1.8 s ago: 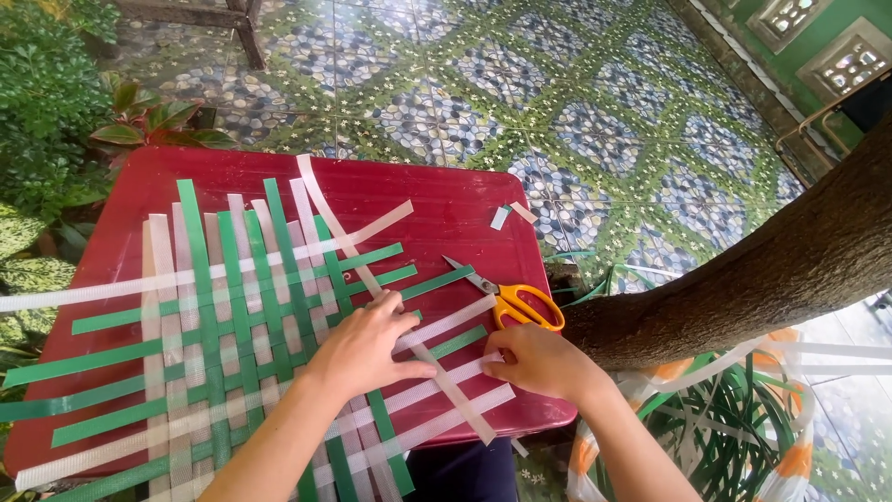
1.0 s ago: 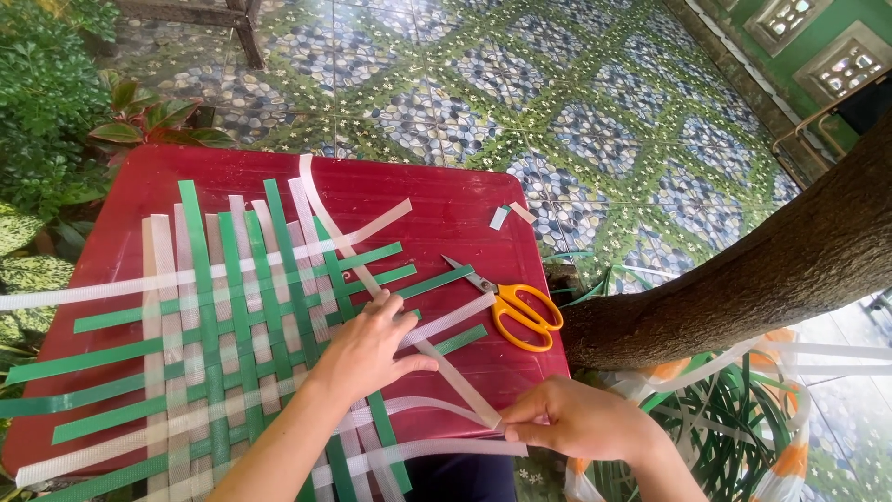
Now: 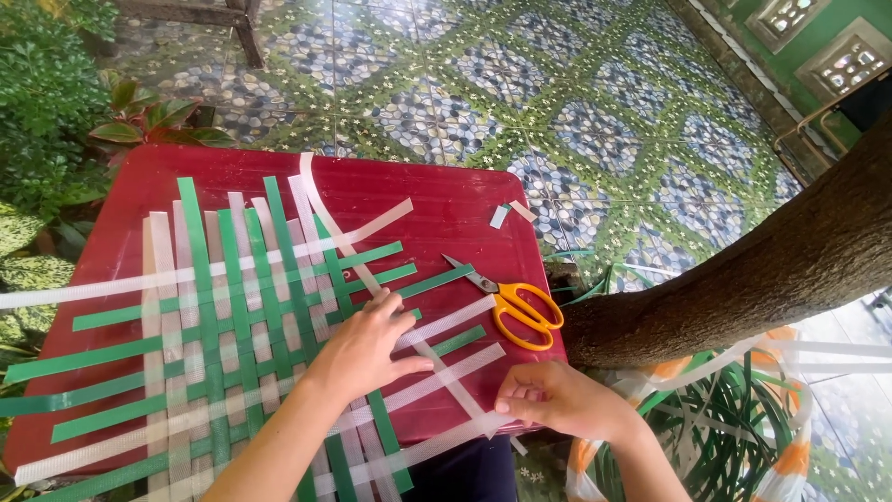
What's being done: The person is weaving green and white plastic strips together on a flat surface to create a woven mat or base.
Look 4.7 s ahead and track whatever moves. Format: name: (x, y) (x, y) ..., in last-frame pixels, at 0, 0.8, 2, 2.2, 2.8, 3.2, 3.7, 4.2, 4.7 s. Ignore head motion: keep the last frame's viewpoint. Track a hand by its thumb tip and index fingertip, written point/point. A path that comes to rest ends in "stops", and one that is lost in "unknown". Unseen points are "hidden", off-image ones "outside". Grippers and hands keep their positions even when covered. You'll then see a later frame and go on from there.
translucent white plastic strip: (378, 293) (380, 294) (379, 305) (378, 305) (374, 307) (374, 311) (373, 313) (366, 311) (364, 308)
left hand: (433, 367)/(413, 324) (438, 367)/(415, 322) (416, 391)/(405, 334) (421, 379)/(410, 318) (419, 372)/(392, 332) (356, 296)/(357, 271) (394, 347)/(379, 292) (382, 318)/(369, 293) (380, 319)/(370, 296)
right hand: (494, 405)/(502, 416) (492, 405)/(503, 411) (404, 405)/(441, 383) (409, 412)/(427, 379) (399, 404)/(422, 383) (400, 404)/(412, 380) (382, 409)/(410, 381) (373, 451)/(399, 382) (389, 410)/(393, 388)

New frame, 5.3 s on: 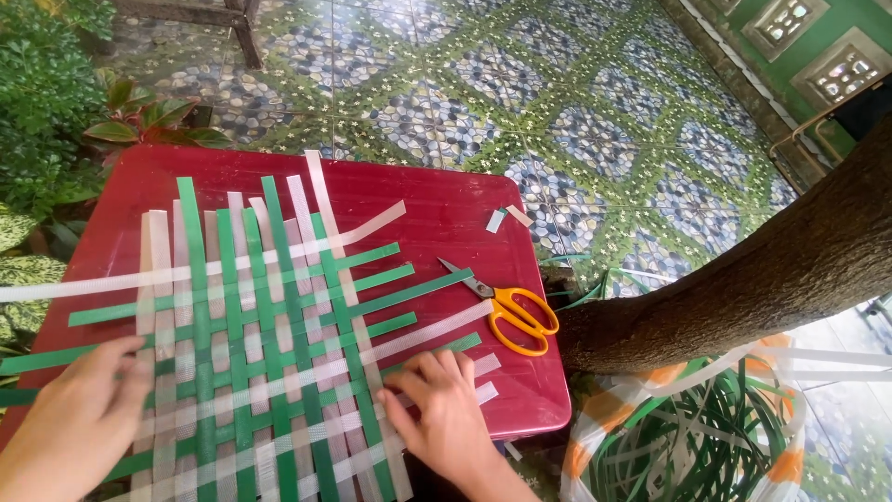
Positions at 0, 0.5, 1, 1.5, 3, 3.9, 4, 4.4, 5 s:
green and white woven strip mat: (251, 350) (251, 351) (276, 330) (296, 301) stops
translucent white plastic strip: (357, 315) (356, 315) (374, 304) (389, 277) stops
left hand: (149, 372)/(137, 340) (117, 380)/(111, 370) (154, 349)/(149, 337) (168, 349)/(175, 306) (229, 433)/(235, 356) (236, 423)/(240, 355) (235, 422)/(241, 351) (232, 419)/(238, 353) (227, 401)/(241, 349)
right hand: (378, 393)/(387, 389) (368, 334)/(393, 373) (378, 330)/(391, 375) (394, 306)/(408, 289) (413, 397)/(396, 328) (405, 386)/(387, 343) (403, 387)/(386, 342) (403, 387)/(386, 343) (413, 382)/(390, 346)

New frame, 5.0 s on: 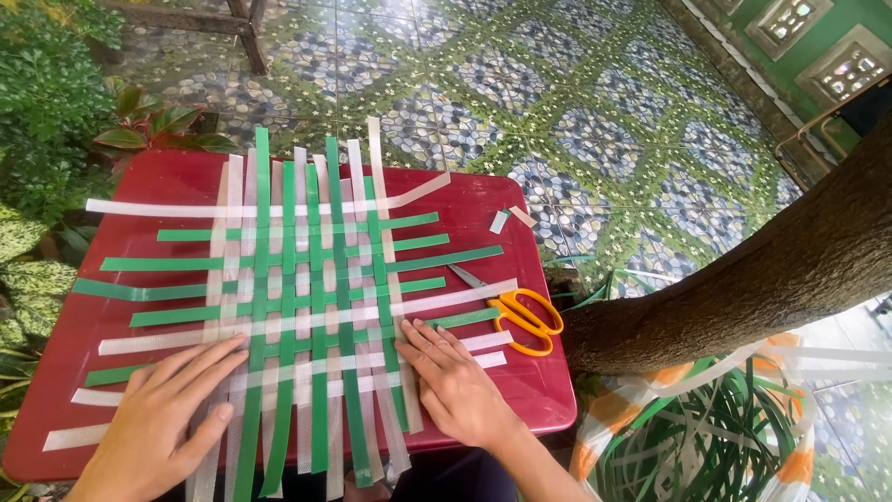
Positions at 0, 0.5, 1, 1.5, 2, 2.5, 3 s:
left hand: (234, 402)/(246, 350) (231, 299)/(195, 276) (183, 281)/(208, 279) (186, 287)/(203, 285) (175, 285)/(199, 283) (209, 304)/(217, 296) (315, 364)/(272, 301)
right hand: (418, 380)/(394, 345) (406, 287)/(407, 272) (404, 272)/(395, 280) (403, 260)/(399, 271) (414, 257)/(410, 274) (369, 297)/(394, 280) (347, 360)/(376, 300)

